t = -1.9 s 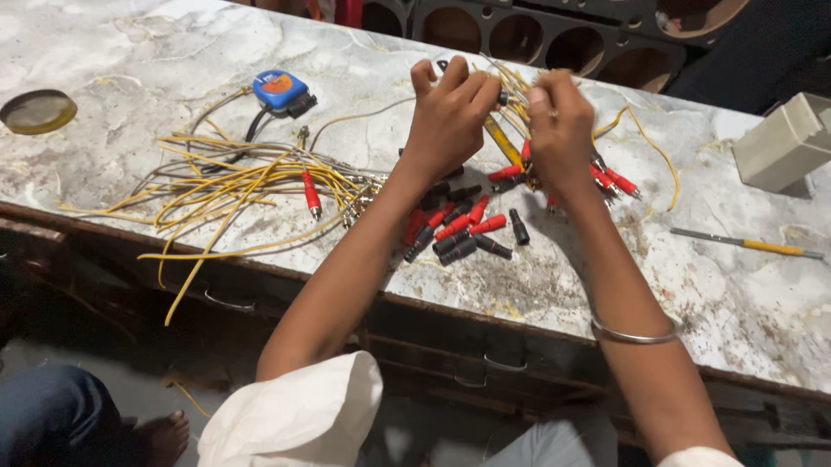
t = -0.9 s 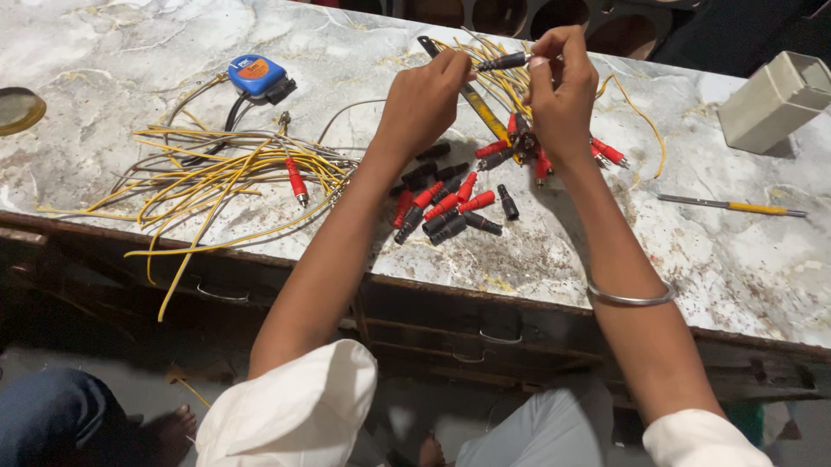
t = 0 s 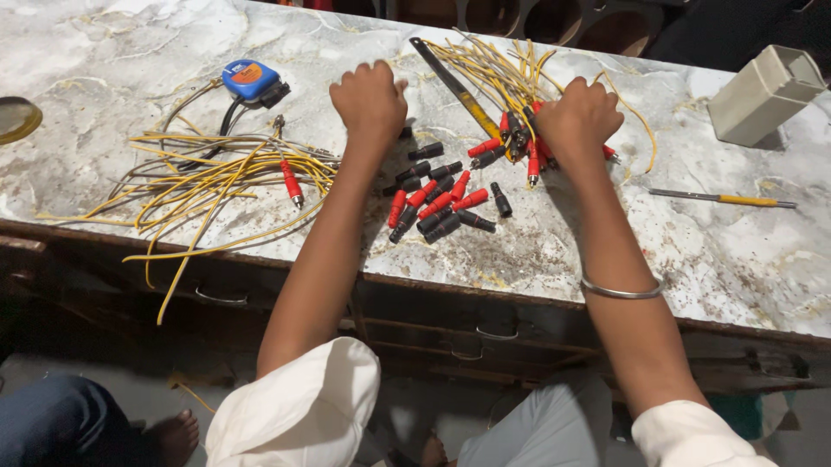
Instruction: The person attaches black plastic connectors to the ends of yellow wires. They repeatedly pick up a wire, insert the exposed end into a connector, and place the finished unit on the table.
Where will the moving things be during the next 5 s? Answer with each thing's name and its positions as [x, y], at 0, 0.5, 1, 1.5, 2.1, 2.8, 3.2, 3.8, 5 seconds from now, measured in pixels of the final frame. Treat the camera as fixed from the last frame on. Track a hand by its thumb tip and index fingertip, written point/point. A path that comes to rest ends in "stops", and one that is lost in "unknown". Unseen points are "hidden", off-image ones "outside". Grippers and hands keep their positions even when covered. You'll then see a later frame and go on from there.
yellow wire with metal plug: hidden hidden hidden hidden [422, 104] [436, 99] [521, 63] [465, 62] [451, 86]
black plastic connector: [405, 131] [405, 131] [405, 131] [405, 131] [403, 131] [401, 131] [393, 76] [399, 77] [393, 45]
left hand: [405, 83]/[384, 80] [403, 77]/[382, 75] [299, 145]/[290, 129] [310, 150]/[306, 143] [447, 98]/[441, 90] [393, 135]/[391, 123] [400, 87]/[402, 67] [403, 88]/[406, 70] [391, 41]/[383, 25]
right hand: [556, 105]/[574, 96] [442, 137]/[443, 128] [458, 112]/[463, 110] [456, 112]/[462, 110] [474, 99]/[469, 78] [493, 91]/[488, 85] [529, 70]/[525, 66] [533, 71]/[528, 69] [503, 93]/[495, 99]

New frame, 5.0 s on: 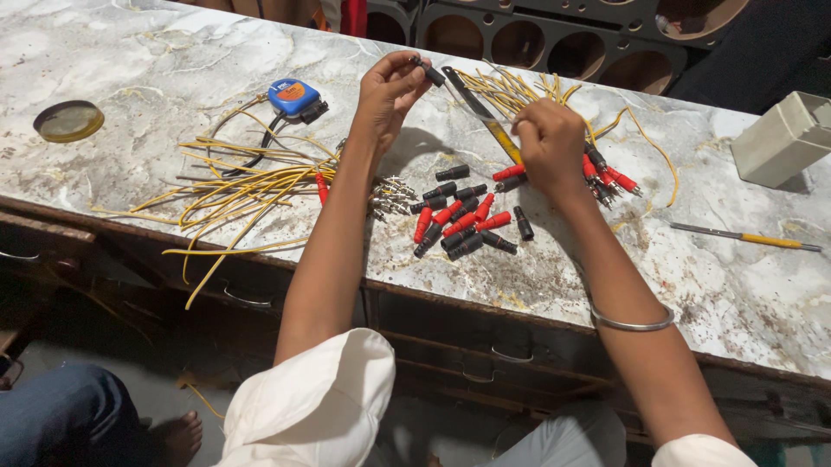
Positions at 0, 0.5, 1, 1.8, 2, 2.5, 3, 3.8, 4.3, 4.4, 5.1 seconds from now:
yellow wire with metal plug: [478, 113] [458, 85] [452, 77] [413, 71] [410, 63] [386, 81] [399, 89] [403, 88] [404, 101] [405, 93] [411, 81]
black plastic connector: [430, 73] [469, 100] [490, 108] [491, 116] [493, 116] [477, 97] [481, 102] [487, 102] [491, 105] [492, 108] [484, 107]
left hand: [424, 68]/[418, 53] [458, 98]/[451, 82] [455, 77]/[475, 81] [363, 39]/[395, 37] [432, 57]/[441, 61] [467, 86]/[470, 90] [475, 93]/[479, 99] [480, 111]/[485, 90] [485, 99]/[488, 107] [483, 99]/[487, 105] [475, 106]/[480, 98]
right hand: [528, 123]/[520, 128] [501, 128]/[500, 112] [496, 121]/[502, 109] [499, 126]/[504, 117] [500, 126]/[504, 113] [501, 125]/[506, 110] [505, 122]/[508, 109] [506, 115]/[513, 111] [508, 114]/[513, 111] [508, 113]/[513, 111] [501, 117]/[505, 111]

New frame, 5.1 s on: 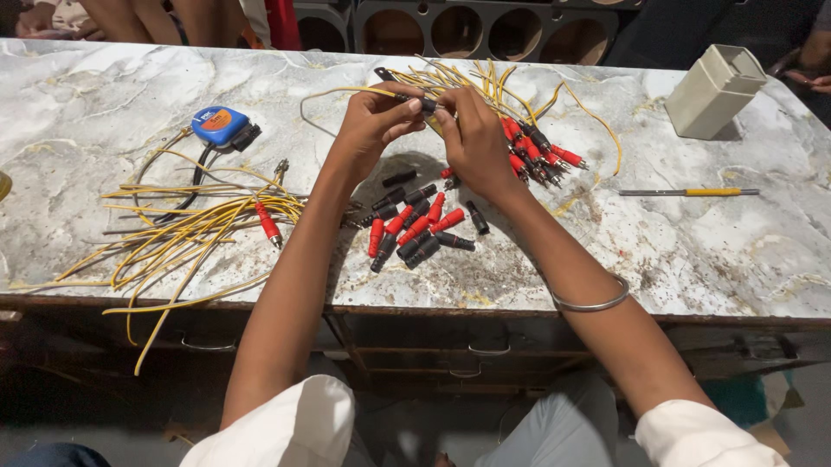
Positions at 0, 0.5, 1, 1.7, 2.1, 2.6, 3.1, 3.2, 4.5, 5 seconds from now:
yellow wire with metal plug: [344, 88] [343, 92] [351, 95] [340, 95] [330, 91] [360, 75] [349, 96] [348, 96] [342, 114] [333, 112]
black plastic connector: [422, 104] [426, 103] [425, 106] [423, 106] [417, 101] [419, 101] [427, 104] [416, 98] [406, 94] [404, 95]
left hand: [415, 104]/[419, 95] [419, 103]/[423, 94] [416, 102]/[421, 101] [412, 100]/[419, 98] [403, 89]/[411, 103] [406, 89]/[417, 99] [413, 94]/[420, 102] [409, 92]/[416, 99] [397, 90]/[404, 81] [403, 108]/[410, 83]
right hand: [442, 111]/[445, 105] [443, 109]/[448, 107] [441, 109]/[448, 111] [441, 116]/[446, 104] [440, 114]/[449, 112] [447, 111]/[453, 105] [447, 112]/[449, 100] [451, 110]/[453, 99] [448, 102]/[457, 94] [440, 110]/[450, 104]

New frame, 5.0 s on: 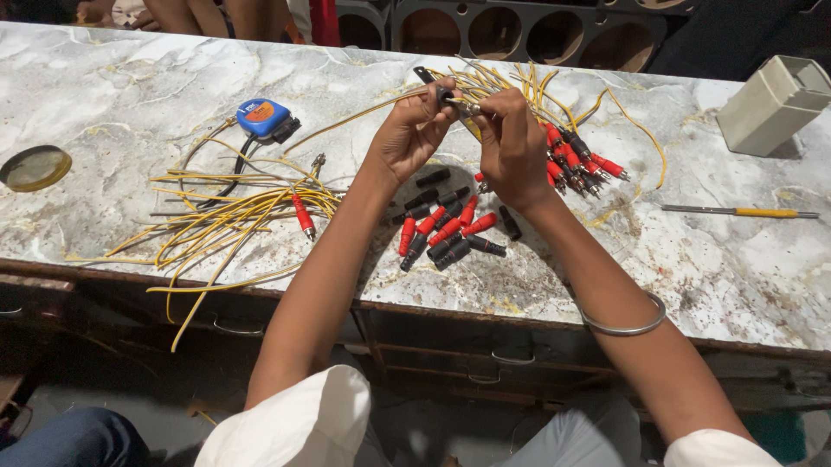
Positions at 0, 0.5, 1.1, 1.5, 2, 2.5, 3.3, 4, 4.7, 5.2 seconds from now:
yellow wire with metal plug: [370, 109] [366, 95] [387, 82] [387, 75] [368, 90] [369, 103] [375, 101] [367, 98] [415, 76] [369, 87]
black plastic connector: [441, 95] [444, 91] [466, 93] [472, 96] [470, 96] [444, 88] [469, 102] [463, 97] [462, 99] [470, 93]
left hand: [439, 108]/[448, 84] [437, 84]/[448, 79] [448, 79]/[473, 79] [459, 81]/[477, 94] [459, 79]/[476, 88] [432, 69]/[451, 82] [466, 95]/[474, 97] [454, 83]/[471, 87] [451, 85]/[468, 89] [461, 83]/[476, 88]
right hand: [478, 112]/[488, 106] [479, 111]/[484, 103] [475, 112]/[489, 117] [478, 114]/[488, 115] [478, 107]/[487, 122] [471, 123]/[486, 121] [473, 126]/[486, 128] [470, 118]/[486, 118] [471, 121]/[487, 120] [484, 113]/[493, 119]

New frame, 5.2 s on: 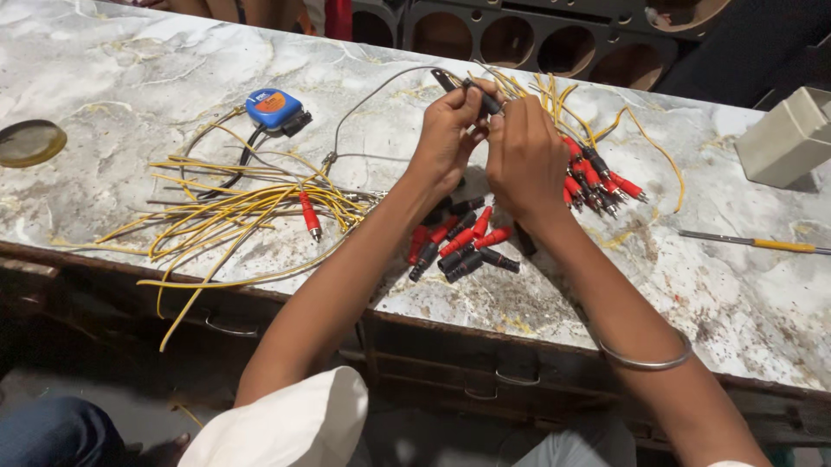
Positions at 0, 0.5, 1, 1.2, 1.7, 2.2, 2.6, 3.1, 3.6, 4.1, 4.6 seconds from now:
yellow wire with metal plug: [383, 86] [381, 82] [392, 101] [394, 103] [390, 100] [385, 94] [372, 82] [411, 85] [499, 120] stops
black plastic connector: [448, 184] [448, 184] [448, 184] [448, 184] [448, 184] [448, 184] [448, 184] [448, 184] [448, 184] [444, 184] [475, 147]
left hand: [479, 89]/[493, 95] [483, 91]/[497, 92] [481, 99]/[490, 99] [482, 101]/[493, 100] [477, 98]/[488, 102] [477, 93]/[487, 94] [406, 57]/[431, 67] [433, 74]/[458, 88] [342, 61]/[357, 56] [358, 50]/[373, 49] [457, 100]/[449, 110]
right hand: [501, 122]/[510, 128] [504, 115]/[504, 126] [505, 118]/[499, 138] [509, 123]/[507, 123] [506, 123]/[495, 141] [499, 110]/[489, 125] [515, 106]/[521, 112] [505, 122]/[507, 114] [583, 140]/[601, 135] [457, 187]/[452, 175] [470, 154]/[477, 141]

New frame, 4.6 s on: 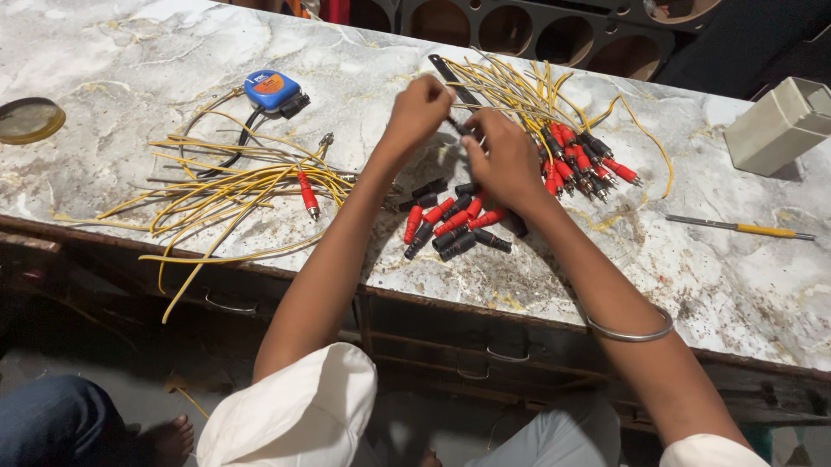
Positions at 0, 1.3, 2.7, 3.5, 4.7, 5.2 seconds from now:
black plastic connector: [470, 132] hidden [439, 74] [442, 75] [425, 63] [457, 67]
yellow wire with metal plug: hidden hidden [560, 91] [511, 92] [448, 86] [470, 102]
left hand: [454, 87]/[446, 97] [336, 141]/[321, 121] [435, 56]/[447, 60] [434, 53]/[443, 55] [383, 31]/[433, 34] [439, 36]/[462, 34]
right hand: [466, 141]/[473, 128] [471, 128]/[474, 117] [538, 85]/[549, 90] [528, 89]/[536, 95] [465, 130]/[483, 109] [483, 114]/[480, 127]

